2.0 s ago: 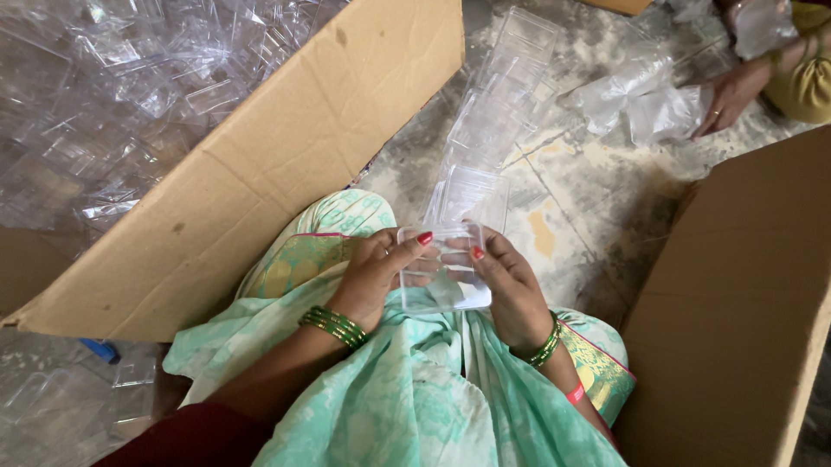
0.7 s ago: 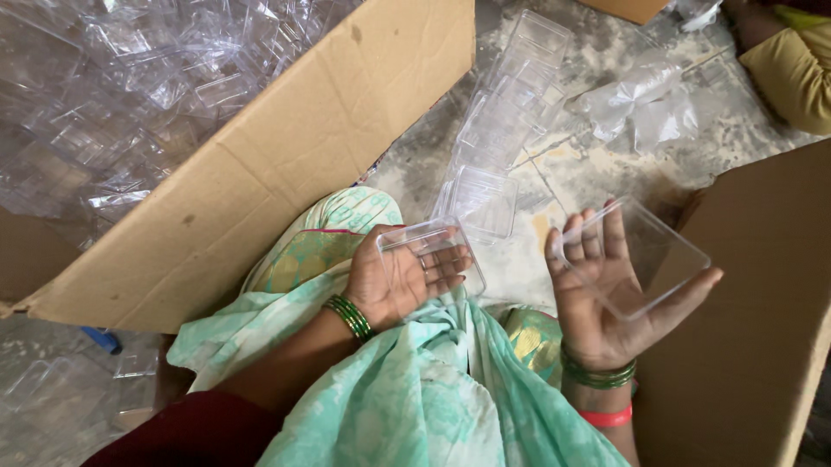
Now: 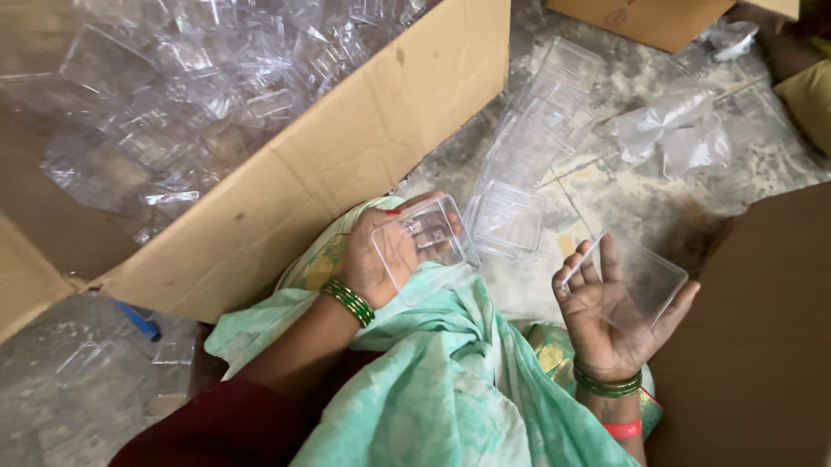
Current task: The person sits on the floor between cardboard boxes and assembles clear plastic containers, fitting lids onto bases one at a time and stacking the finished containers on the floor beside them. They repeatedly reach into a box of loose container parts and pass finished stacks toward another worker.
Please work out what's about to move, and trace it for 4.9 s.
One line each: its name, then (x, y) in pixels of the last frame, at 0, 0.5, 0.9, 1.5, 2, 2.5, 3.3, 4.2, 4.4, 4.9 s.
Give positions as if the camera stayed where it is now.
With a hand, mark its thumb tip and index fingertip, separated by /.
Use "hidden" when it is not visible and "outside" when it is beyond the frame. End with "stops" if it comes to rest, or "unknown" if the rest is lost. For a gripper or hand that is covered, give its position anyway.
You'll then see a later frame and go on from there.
clear plastic lid: (623, 283) (624, 311) (607, 315) (593, 302) (597, 294) (589, 305) (601, 301) (438, 325) (429, 311) (419, 323)
clear plastic container base: (425, 249) (350, 216) (253, 244) (100, 393) hidden hidden hidden hidden hidden hidden
clear plastic container base: hidden hidden hidden hidden hidden hidden (208, 104) (408, 299) (405, 297) (397, 316)
left hand: (391, 207)/(442, 198) (310, 181)/(360, 167) (197, 203)/(260, 187) (63, 352)/(101, 362) (110, 350)/(152, 326) (193, 146)/(131, 72) (145, 121)/(206, 76) (350, 270)/(413, 252) (360, 269)/(409, 240) (374, 307)/(398, 250)
right hand: (702, 287)/(608, 240) (676, 312)/(604, 272) (660, 314)/(592, 280) (634, 296)/(586, 273) (638, 287)/(584, 274) (625, 296)/(573, 283) (651, 304)/(586, 252) (404, 362)/(455, 268) (394, 353)/(445, 255) (379, 378)/(432, 269)

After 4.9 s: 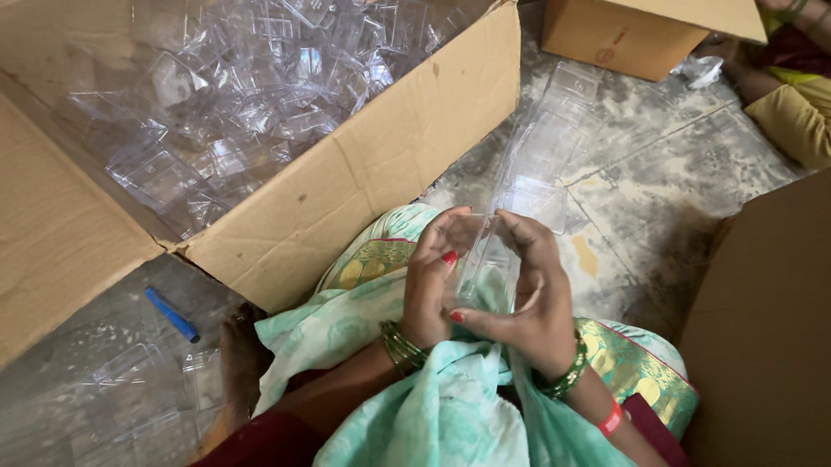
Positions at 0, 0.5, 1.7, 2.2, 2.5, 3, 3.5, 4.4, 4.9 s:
clear plastic lid: (491, 266) (515, 260) (501, 261) (491, 294) (489, 295) (494, 261) hidden hidden hidden
clear plastic container base: (470, 262) (500, 257) (490, 261) (473, 291) (470, 291) (481, 259) hidden hidden hidden
left hand: (448, 255)/(464, 209) (486, 278)/(483, 233) (494, 283)/(482, 225) (466, 285)/(468, 232) (460, 294)/(464, 234) (437, 230)/(472, 221) (357, 147)/(366, 140) (495, 216)/(463, 235) (487, 212)/(459, 233)
right hand: (457, 317)/(503, 214) (478, 300)/(523, 214) (505, 290)/(528, 233) (474, 349)/(507, 239) (473, 350)/(504, 240) (498, 281)/(512, 219) (639, 197)/(639, 186) (560, 281)/(573, 276) (506, 264)/(530, 252)

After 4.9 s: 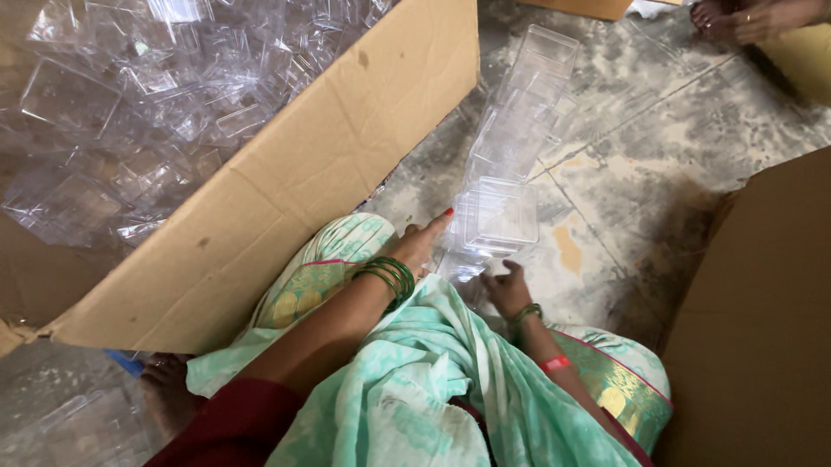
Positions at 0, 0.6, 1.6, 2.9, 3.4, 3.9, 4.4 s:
clear plastic lid: (501, 213) (501, 220) (491, 249) (489, 253) (489, 260) (477, 271) (638, 280)
clear plastic container base: (499, 218) (498, 225) (481, 245) (482, 251) (482, 257) (465, 269) (409, 257)
stack of clear plastic containers: (490, 228) (468, 233) stops
left hand: (448, 216)/(426, 232) (455, 220)/(463, 208) (474, 250)/(462, 214) (479, 275)/(456, 225) (464, 273)/(457, 228) (479, 287)/(450, 220) (397, 330)/(429, 199)
right hand: (476, 265)/(505, 248) (488, 237)/(549, 202) (542, 251)/(484, 233) (534, 258)/(475, 240) (536, 261)/(483, 239) (483, 301)/(488, 246) (643, 340)/(589, 229)

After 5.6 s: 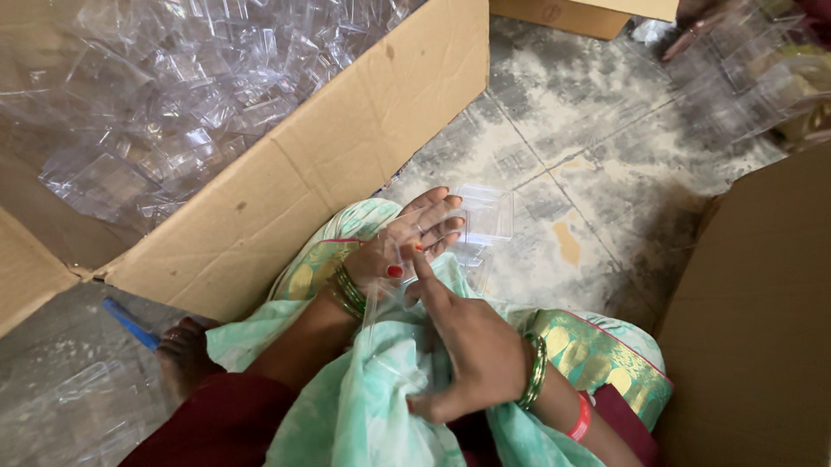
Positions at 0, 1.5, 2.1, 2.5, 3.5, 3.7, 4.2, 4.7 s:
clear plastic lid: (405, 337) (623, 262) (646, 263) (498, 266) (483, 290) (478, 291) (459, 304) (462, 312)
clear plastic container base: hidden hidden hidden (425, 264) (442, 286) (439, 284) (432, 301) (432, 311)
left hand: (402, 272)/(445, 189) (209, 130)/(178, 77) (206, 144)/(151, 109) (411, 326)/(419, 208) (454, 342)/(443, 229) (454, 340)/(442, 232) (448, 354)/(432, 251) (450, 359)/(430, 253)
right hand: (419, 403)/(417, 249) (629, 261)/(600, 259) (672, 260)/(609, 253) (503, 307)/(501, 215) (479, 340)/(477, 243) (476, 344)/(472, 251) (464, 364)/(459, 270) (465, 378)/(454, 268)

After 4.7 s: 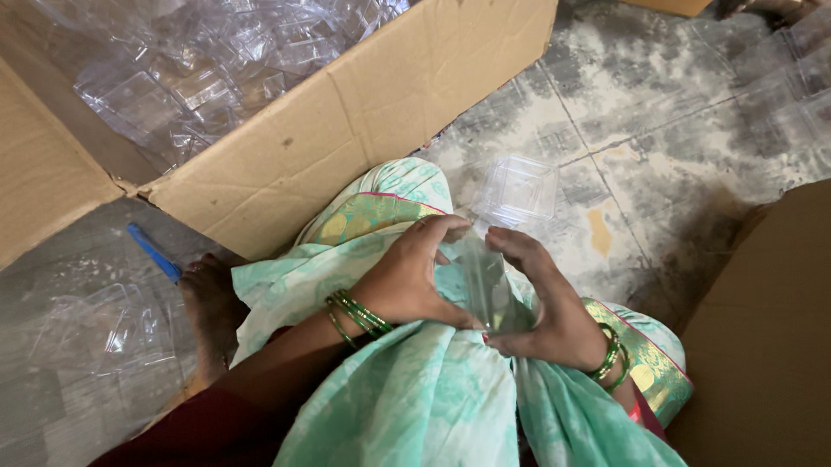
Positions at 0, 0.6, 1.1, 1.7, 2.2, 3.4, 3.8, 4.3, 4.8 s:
clear plastic lid: (493, 283) (489, 273) (488, 275) (485, 289) (485, 286) (518, 262) (501, 255) (500, 253) (541, 231)
clear plastic container base: (464, 278) (464, 271) (464, 274) (459, 287) (458, 285) (508, 261) (497, 257) (496, 256) (537, 233)
stack of clear plastic containers: (517, 195) (517, 195) (517, 195) (517, 195) (517, 195) (510, 204) (508, 204) (511, 208) (564, 189)
left hand: (476, 327)/(468, 220) (469, 319)/(471, 223) (468, 320)/(472, 228) (467, 332)/(468, 243) (467, 334)/(472, 242) (515, 179)/(468, 207) (518, 196)/(477, 213) (517, 190)/(474, 199) (584, 168)/(523, 178)
right hand: (489, 347)/(492, 238) (473, 327)/(486, 221) (474, 330)/(483, 227) (476, 336)/(480, 246) (474, 334)/(483, 246) (553, 264)/(538, 258) (520, 241)/(503, 241) (506, 241)/(515, 218) (559, 219)/(566, 200)

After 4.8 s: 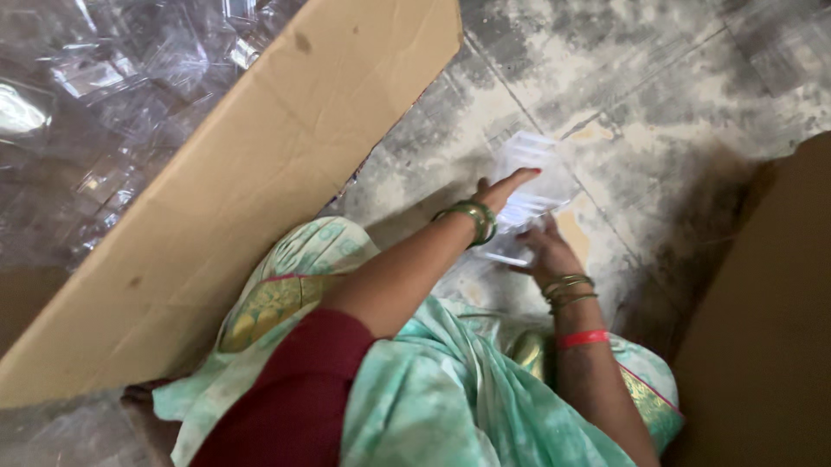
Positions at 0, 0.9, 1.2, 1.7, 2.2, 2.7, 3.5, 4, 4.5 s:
stack of clear plastic containers: (525, 195) (542, 167) stops
bunch of clear plastic container parts: hidden hidden hidden (50, 174) (47, 145) (4, 156) (442, 272) (389, 259) (389, 259)
left hand: (539, 169)/(484, 181) (387, 233)/(396, 199) (102, 163)/outside (22, 177)/outside (94, 167)/outside (76, 240)/outside (437, 259)/(408, 266) (436, 352)/(416, 279) (458, 434)/(445, 364)
right hand: (523, 231)/(533, 202) (603, 256)/(645, 216) (581, 278)/(621, 240) (592, 289)/(631, 265) (560, 313)/(571, 272) (531, 338)/(526, 281) (486, 272)/(474, 266) (510, 313)/(531, 302) (504, 349)/(535, 324)

